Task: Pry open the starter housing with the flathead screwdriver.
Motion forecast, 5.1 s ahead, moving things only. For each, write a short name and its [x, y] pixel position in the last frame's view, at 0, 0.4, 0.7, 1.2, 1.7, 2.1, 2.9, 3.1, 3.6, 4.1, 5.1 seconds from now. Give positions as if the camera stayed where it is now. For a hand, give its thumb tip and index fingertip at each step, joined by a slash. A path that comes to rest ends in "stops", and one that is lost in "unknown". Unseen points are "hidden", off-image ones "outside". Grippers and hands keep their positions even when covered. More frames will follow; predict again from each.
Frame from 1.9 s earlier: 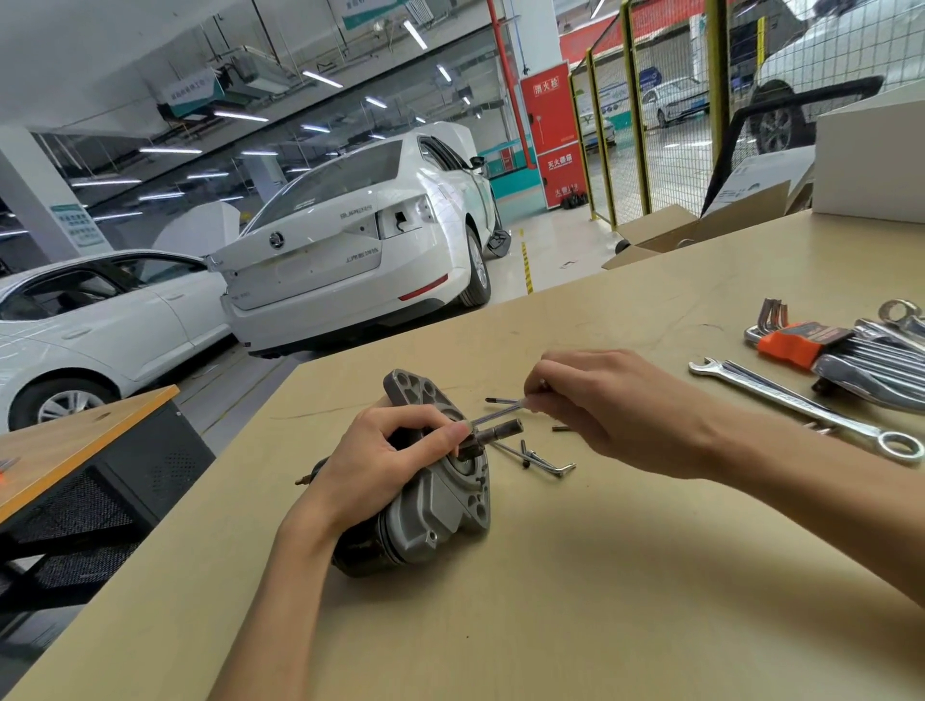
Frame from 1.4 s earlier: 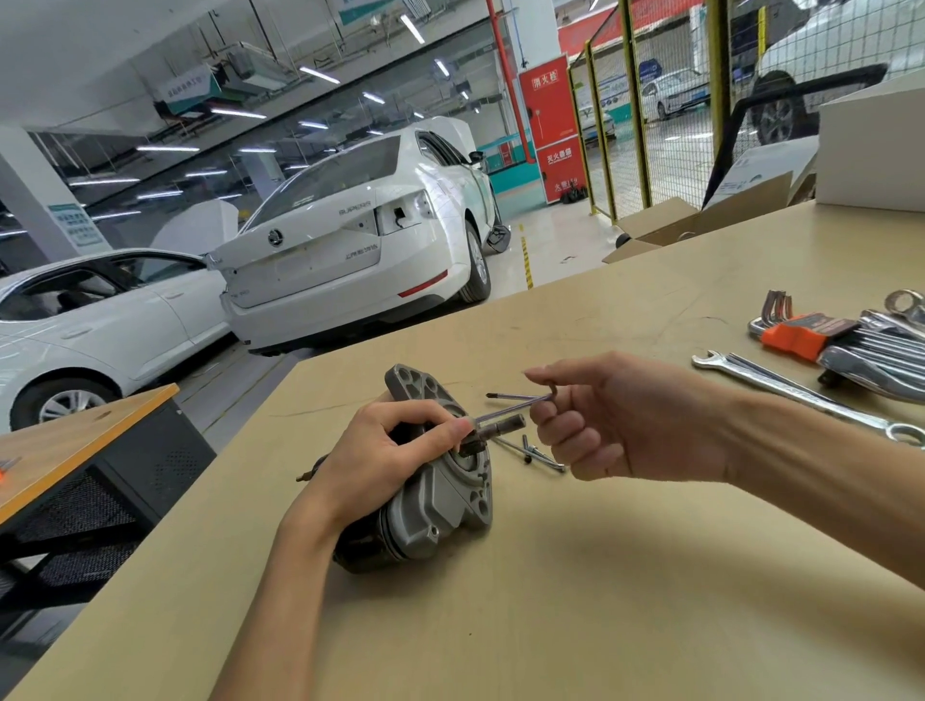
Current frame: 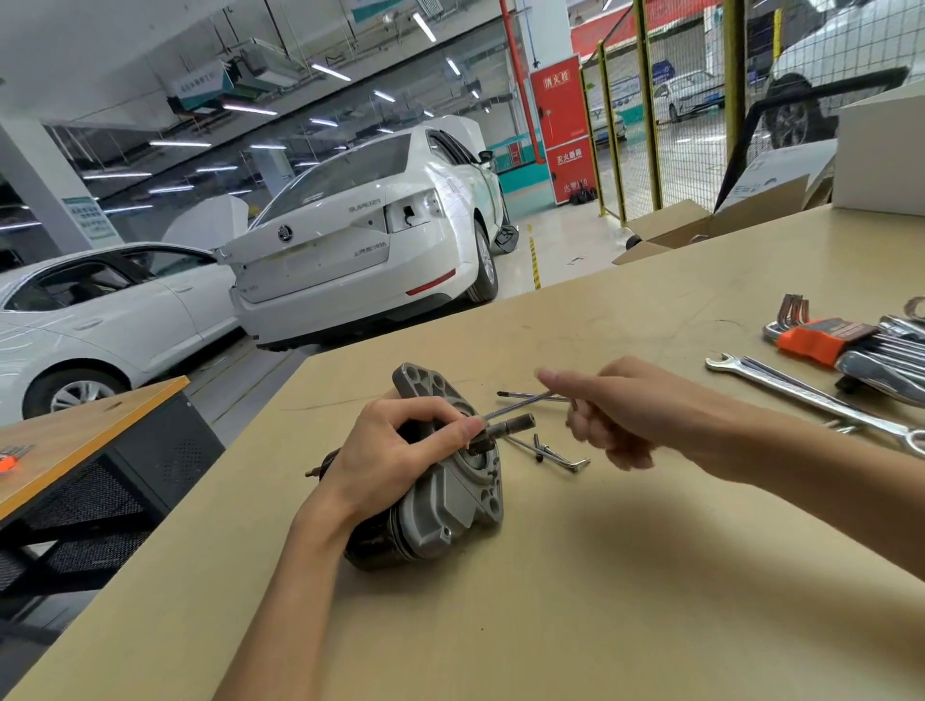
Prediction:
black and silver starter motor: [419, 478] [420, 477] [420, 478] [419, 478] [419, 479] [415, 479] [416, 480] [416, 479] [416, 480] [416, 482] [393, 494]
long silver hex key: [515, 405] [519, 413] [518, 413] [509, 405] [518, 410] [512, 409] [506, 410] [513, 409] [510, 413] [501, 416] [480, 413]
left hand: [481, 419]/[475, 437] [482, 421]/[476, 432] [481, 422]/[475, 433] [479, 418]/[476, 436] [479, 418]/[477, 432] [479, 422]/[474, 435] [472, 411]/[466, 437] [477, 416]/[471, 433] [477, 425]/[471, 432] [429, 386]/[390, 436] [388, 362]/[352, 456]
right hand: [532, 370]/[578, 439] [535, 394]/[587, 410] [534, 399]/[570, 411] [536, 388]/[540, 391] [538, 391]/[560, 417] [541, 410]/[541, 432] [522, 389]/[552, 450] [530, 379]/[588, 446] [530, 392]/[557, 407] [526, 392]/[547, 421] [496, 380]/[494, 420]

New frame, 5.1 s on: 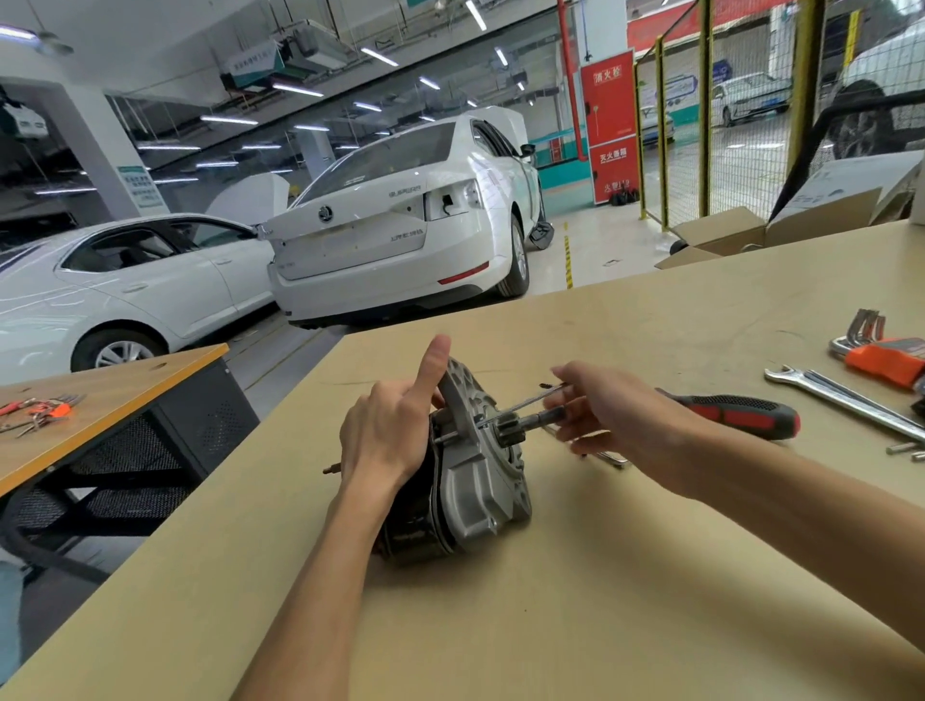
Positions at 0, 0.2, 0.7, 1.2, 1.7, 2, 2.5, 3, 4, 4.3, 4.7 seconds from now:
left hand: [447, 341]/[403, 431] [449, 342]/[402, 419] [463, 353]/[407, 418] [405, 342]/[432, 404] [425, 352]/[428, 410] [424, 343]/[431, 408] [418, 344]/[436, 406] [421, 344]/[439, 401] [422, 346]/[441, 399] [424, 344]/[444, 402] [422, 342]/[441, 412]
right hand: [548, 370]/[544, 410] [548, 376]/[568, 404] [553, 346]/[574, 413] [551, 373]/[543, 423] [547, 379]/[540, 427] [557, 388]/[543, 401] [548, 390]/[519, 419] [543, 369]/[518, 393] [546, 403]/[544, 430] [540, 397]/[530, 406] [544, 404]/[535, 400]

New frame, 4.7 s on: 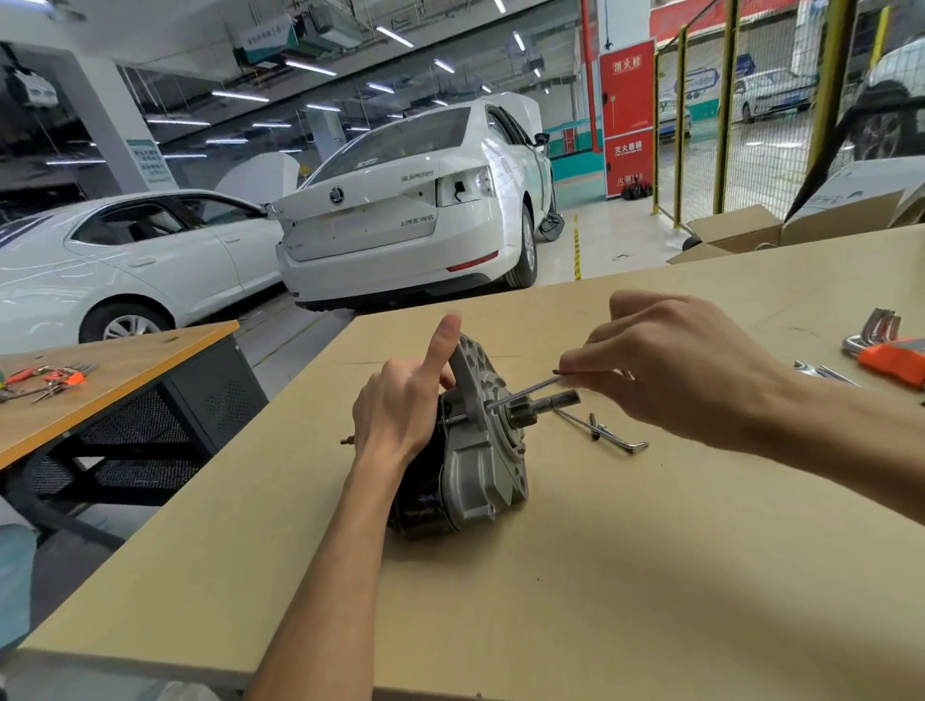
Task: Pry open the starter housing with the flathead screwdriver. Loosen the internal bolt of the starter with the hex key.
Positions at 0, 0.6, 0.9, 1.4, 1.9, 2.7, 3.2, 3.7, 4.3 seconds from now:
black and silver starter motor: [449, 445] [448, 445] [449, 444] [454, 455] [450, 455] [502, 394] [499, 397] [564, 382] [662, 410]
long silver hex key: [546, 384] [559, 388] [565, 399] [572, 396] [464, 447] [456, 358] [434, 391] [562, 282] [667, 274]
left hand: [449, 321]/[459, 391] [450, 322]/[454, 405] [449, 322]/[459, 407] [427, 317]/[479, 389] [438, 367]/[406, 431] [400, 372]/[481, 406] [435, 375]/[485, 342] [476, 351]/[545, 365] [553, 329]/[565, 420]
right hand: [563, 386]/[555, 383] [629, 374]/[580, 379] [623, 395]/[600, 427] [622, 378]/[629, 415] [525, 433]/[533, 475] [509, 269]/[519, 336] [438, 276]/[486, 314] [576, 168]/[568, 216] [752, 171]/[689, 249]

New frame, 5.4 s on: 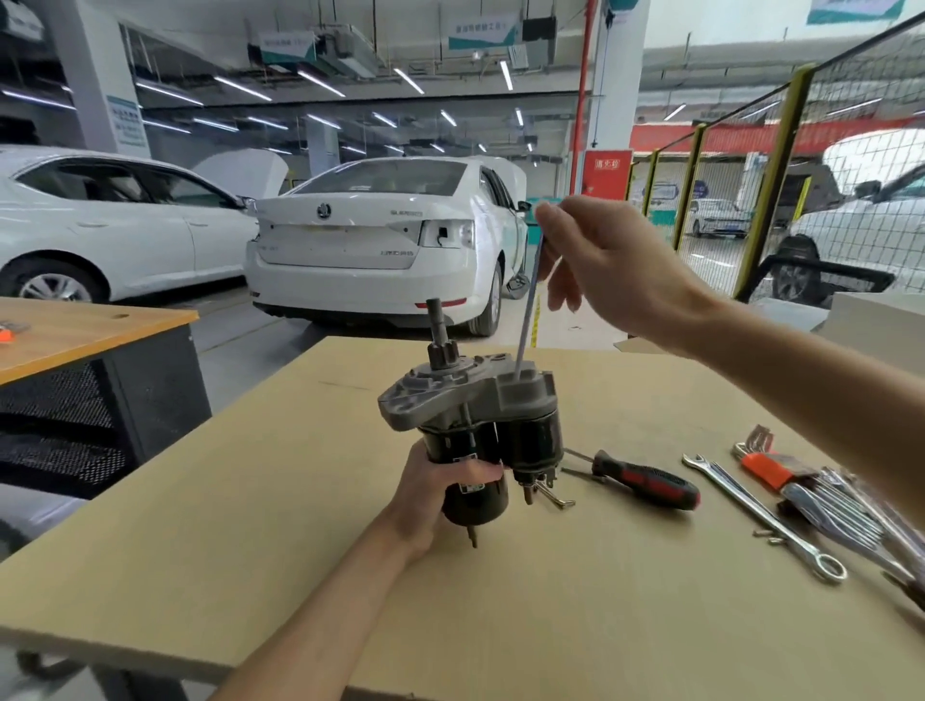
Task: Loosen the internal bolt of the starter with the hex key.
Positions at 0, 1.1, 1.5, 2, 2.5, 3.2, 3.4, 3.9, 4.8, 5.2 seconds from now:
long silver hex key: [528, 304] [471, 303] [475, 304] [465, 307] [468, 305] [418, 258] [467, 364] [463, 341] [461, 352] [461, 315]
right hand: [539, 207]/[537, 258] [463, 224]/[481, 262] [467, 227]/[488, 265] [439, 242]/[457, 249] [446, 247]/[504, 277] [384, 264]/[419, 275] [404, 237]/[427, 275] [446, 221]/[417, 262] [393, 232]/[418, 275] [443, 226]/[428, 275]

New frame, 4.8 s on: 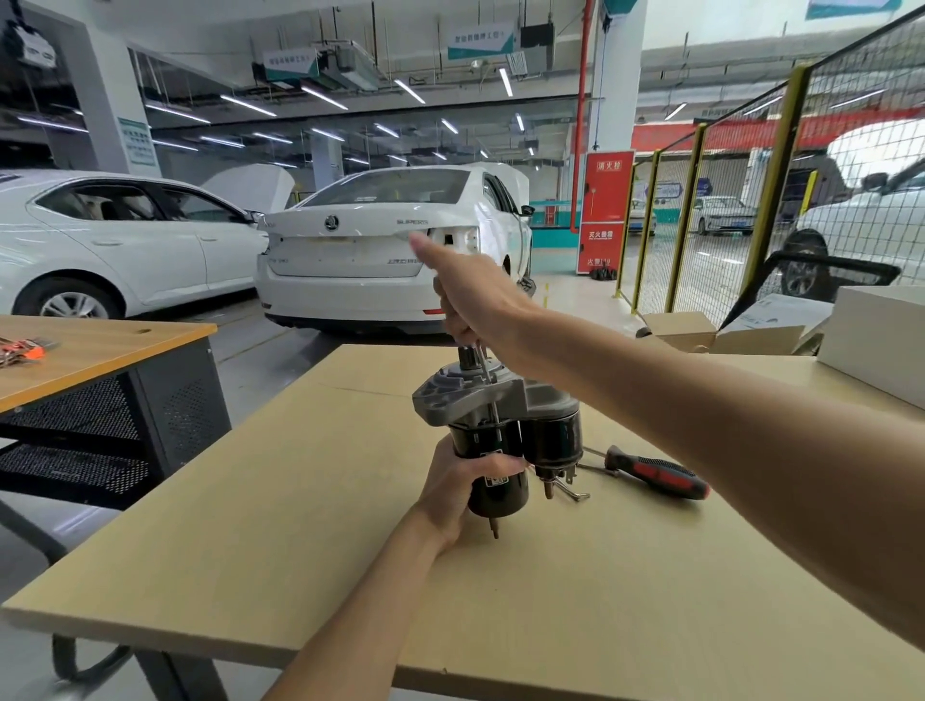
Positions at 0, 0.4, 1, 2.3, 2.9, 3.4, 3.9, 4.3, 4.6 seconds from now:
long silver hex key: [480, 354] [478, 320] [491, 321] [498, 324] [484, 315] [465, 316] [503, 333] [540, 312] [518, 331]
left hand: [526, 469]/[527, 438] [523, 467]/[522, 440] [529, 479]/[523, 434] [529, 472]/[528, 440] [522, 464]/[524, 437] [518, 463]/[517, 436] [535, 470]/[521, 426] [549, 465]/[521, 407] [551, 467]/[541, 421]
right hand: [415, 247]/[440, 285] [461, 239]/[446, 284] [473, 250]/[474, 282] [459, 256]/[455, 309] [481, 248]/[468, 281] [445, 243]/[444, 289] [477, 248]/[496, 290] [525, 223]/[559, 265] [493, 249]/[527, 291]

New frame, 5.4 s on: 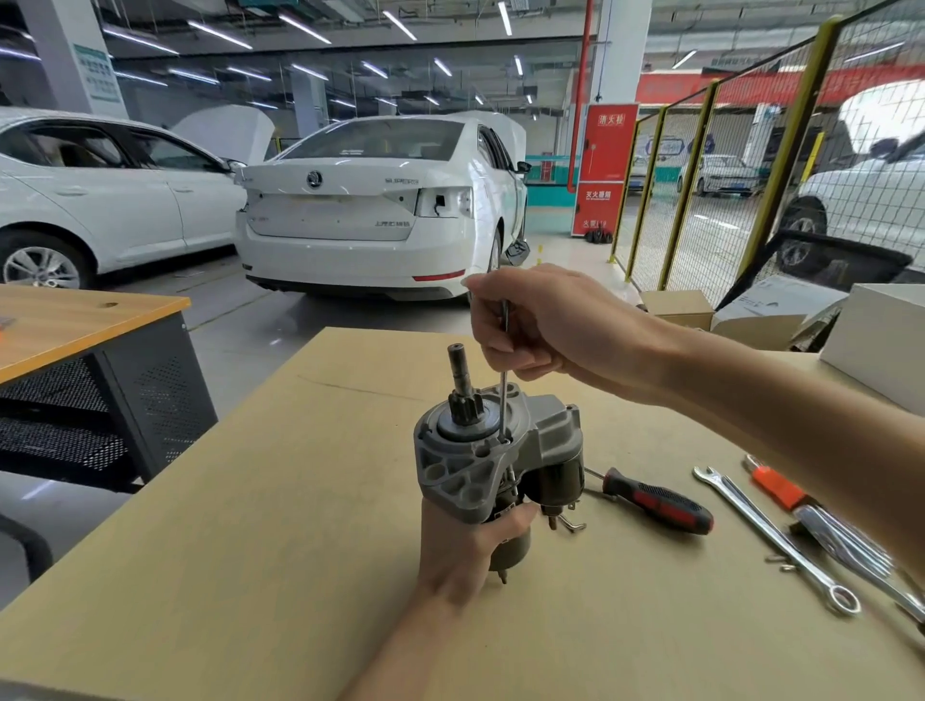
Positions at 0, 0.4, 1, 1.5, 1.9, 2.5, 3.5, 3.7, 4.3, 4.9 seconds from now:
long silver hex key: [504, 373] [496, 368] [482, 366] [460, 362] [476, 375] [480, 366] [482, 368] [491, 385] [464, 365] [480, 372]
left hand: [546, 518]/[514, 445] [536, 513]/[503, 449] [531, 514]/[507, 454] [530, 515]/[505, 454] [528, 513]/[508, 458] [525, 511]/[496, 456] [532, 514]/[511, 458] [531, 517]/[506, 459] [531, 516]/[506, 460] [522, 511]/[499, 460]
right hand: [467, 286]/[505, 346] [456, 288]/[501, 355] [426, 274]/[425, 334] [433, 290]/[414, 355] [432, 274]/[417, 329] [440, 289]/[441, 342] [444, 276]/[439, 331] [404, 290]/[405, 323] [441, 278]/[430, 314] [405, 295]/[459, 344]

